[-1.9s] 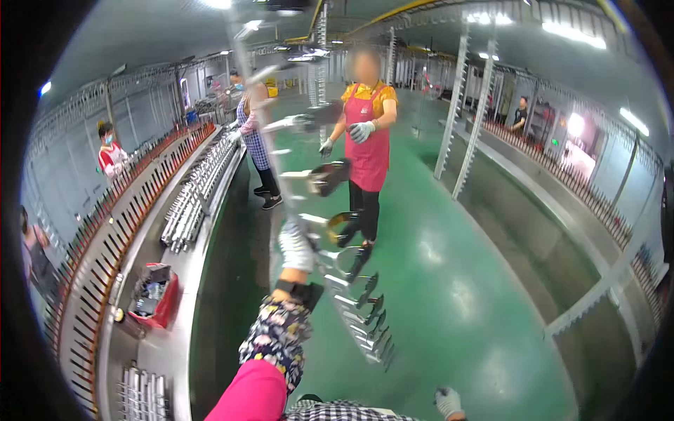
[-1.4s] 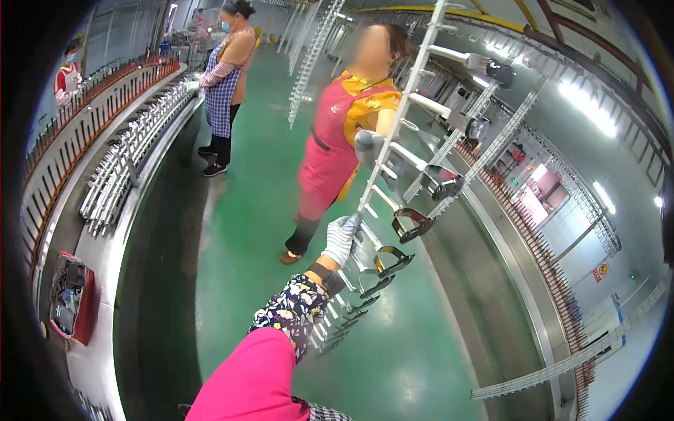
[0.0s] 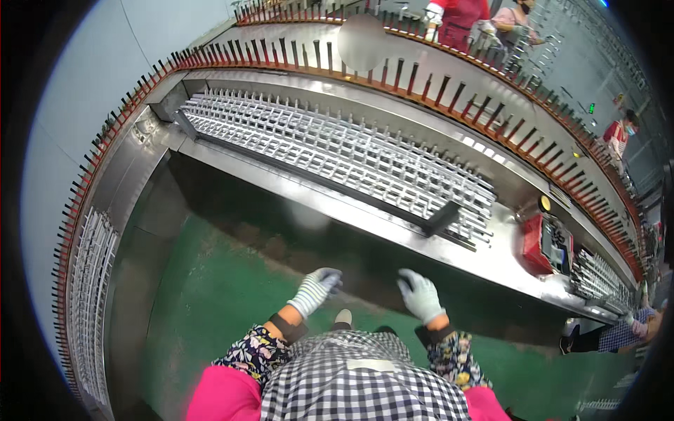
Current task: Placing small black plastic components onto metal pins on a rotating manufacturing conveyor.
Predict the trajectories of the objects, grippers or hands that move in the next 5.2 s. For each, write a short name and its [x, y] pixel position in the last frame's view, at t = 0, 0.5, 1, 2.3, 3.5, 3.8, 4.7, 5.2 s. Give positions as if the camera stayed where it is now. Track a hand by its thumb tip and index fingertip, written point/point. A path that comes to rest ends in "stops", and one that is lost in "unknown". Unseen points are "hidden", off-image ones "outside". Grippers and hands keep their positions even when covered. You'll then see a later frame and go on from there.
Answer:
long silver pin rack: [321, 175] [321, 175] [291, 150] [319, 149] [308, 130] [289, 127] [232, 95] [237, 99]
black plastic part on yellow clip: hidden hidden hidden outside outside outside [169, 41] [167, 37]
left hand: [338, 277]/[342, 276] [266, 197]/[270, 200] [253, 121]/[260, 119] [225, 93]/[233, 94] outside outside [180, 54]/[180, 55] [177, 50]/[179, 53]
right hand: [403, 283]/[405, 275] [387, 190]/[387, 182] [409, 174]/[404, 169] [339, 92]/[360, 96] [372, 90]/[372, 88] [389, 102]/[392, 99] [235, 66]/[241, 59] [245, 68]/[250, 63]

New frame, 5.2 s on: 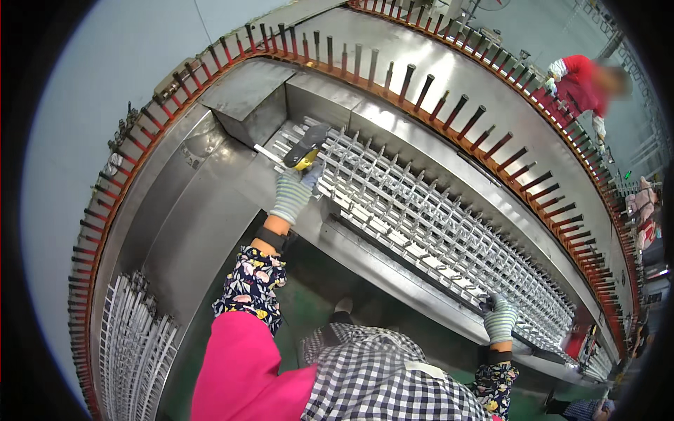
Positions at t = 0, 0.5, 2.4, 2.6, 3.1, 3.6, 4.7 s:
long silver pin rack: [395, 240] [393, 239] [454, 264] [426, 261] [468, 269] [485, 281] [526, 322]
black plastic part on yellow clip: [305, 146] [310, 152] [275, 132] stops
black plastic part on gray clip: hidden hidden [546, 257] [464, 246] [311, 153] [299, 149] hidden
black plastic part on yellow clip: hidden hidden hidden hidden hidden [639, 272] [612, 239]
left hand: [317, 167]/[313, 165] [324, 176]/[318, 170] [535, 286]/[532, 265] [475, 258]/[481, 254] [333, 173]/[322, 156] [322, 162]/[312, 154] [596, 241]/[593, 235]
right hand: [486, 306]/[489, 299] [486, 307]/[490, 301] [535, 280]/[536, 276] [528, 286]/[529, 274] [591, 310]/[593, 303] [529, 330]/[530, 324] [548, 333]/[551, 330]

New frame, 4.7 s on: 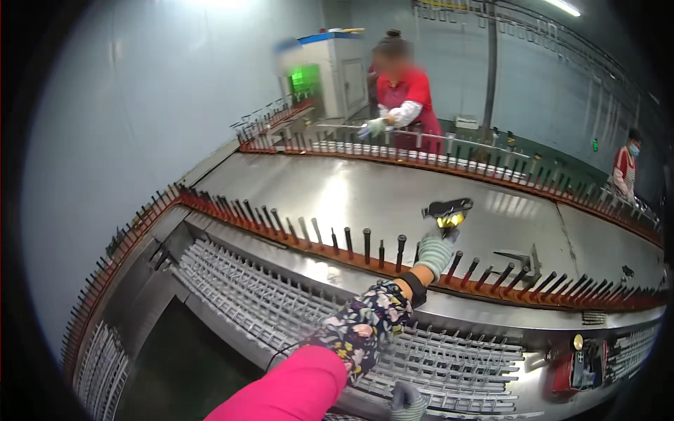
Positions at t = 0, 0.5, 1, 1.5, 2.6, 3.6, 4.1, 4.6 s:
long silver pin rack: [290, 358] [291, 344] [292, 325] [294, 320] [297, 324] [294, 331] [301, 332] [315, 318]
black plastic part on yellow clip: [448, 208] [129, 274] [200, 259] [210, 249] [202, 243] stops
black plastic part on gray clip: hidden hidden hidden hidden [505, 203] [456, 163] [170, 251] [228, 247]
left hand: [452, 232]/[444, 229] [166, 273]/[168, 270] [211, 278]/[212, 276] [212, 271]/[214, 269] [217, 261]/[218, 246] [468, 190]/[468, 187] [189, 255]/[190, 252] [235, 268]/[235, 266]
right hand: [399, 388]/[402, 383] [439, 373]/[445, 365] [405, 355]/[408, 355] [409, 352]/[412, 355] [408, 347]/[415, 344] [424, 380]/[425, 375] [447, 370]/[450, 364] [472, 360]/[478, 359]

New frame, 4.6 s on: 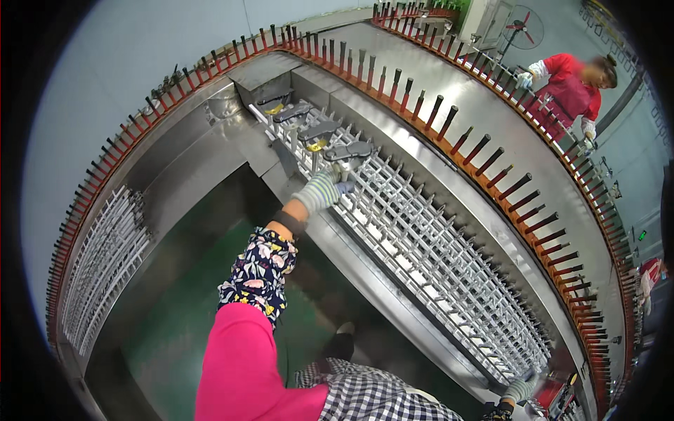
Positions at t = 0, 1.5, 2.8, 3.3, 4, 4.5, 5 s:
long silver pin rack: [398, 258] [524, 367] [413, 280] [408, 266] [501, 344] [522, 357] [522, 357]
black plastic part on gray clip: hidden [612, 295] [378, 183] [376, 184] [386, 190] stops
black plastic part on gray clip: hidden hidden hidden hidden hidden [605, 300] [614, 287]
left hand: [351, 188]/[345, 180] [584, 322]/[587, 297] [369, 203]/[360, 200] [371, 206]/[367, 201] [421, 277]/[423, 257] [525, 356]/[529, 339] [496, 361]/[496, 348]
right hand: [532, 371]/[533, 370] [515, 377]/[520, 375] [531, 368]/[530, 364] [533, 367]/[532, 366] [522, 358]/[521, 356] [580, 312]/[585, 309] [594, 295]/[592, 290]

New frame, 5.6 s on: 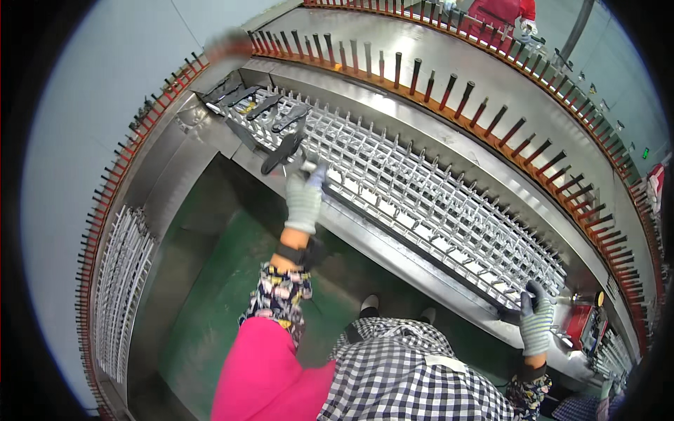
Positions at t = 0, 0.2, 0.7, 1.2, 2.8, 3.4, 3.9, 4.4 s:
long silver pin rack: [384, 213] [385, 210] [379, 193] stops
black plastic part on gray clip: [282, 153] [299, 132] [316, 129] [316, 121] stops
black plastic part on yellow clip: hidden hidden hidden hidden [538, 309] [378, 133] [367, 127] [367, 127]
left hand: [324, 166]/[323, 165] [329, 152]/[322, 159] [318, 171]/[307, 155] [303, 165]/[286, 154] [352, 234]/[352, 229] [246, 300]/[248, 297] [330, 195]/[330, 181] [338, 149]/[334, 145]
right hand: [526, 296]/[532, 283] [524, 300]/[532, 288] [516, 310]/[524, 299] [577, 363]/[580, 361] [528, 317]/[530, 300] [365, 164]/[367, 163] [360, 217]/[368, 204] [554, 359]/[552, 355]

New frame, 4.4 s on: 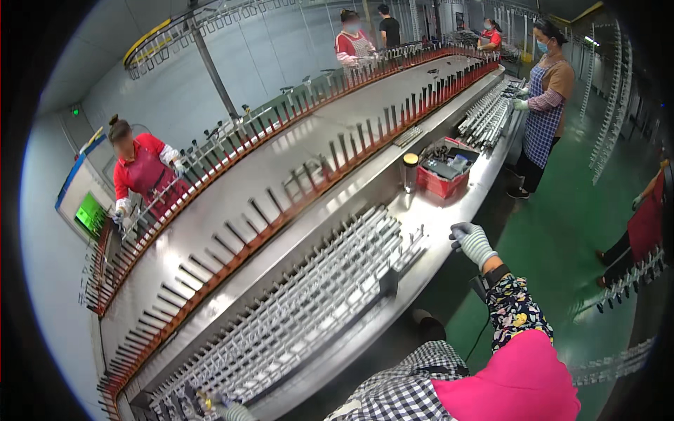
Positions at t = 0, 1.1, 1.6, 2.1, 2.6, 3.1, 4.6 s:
long silver pin rack: [316, 342] [316, 342] [316, 342] [250, 370] [255, 366] [249, 361] [191, 405]
black plastic part on gray clip: [434, 73] [403, 86] [389, 126] [334, 278] [188, 384] [207, 370] outside
left hand: [217, 398]/[215, 397] outside outside [228, 375]/[231, 370] [235, 369]/[240, 367] [253, 357]/[256, 360] outside
right hand: [454, 231]/[450, 231] [404, 115]/[404, 110] [398, 150]/[398, 148] [378, 246]/[372, 250] [236, 364]/[235, 361] [257, 354]/[256, 352] outside

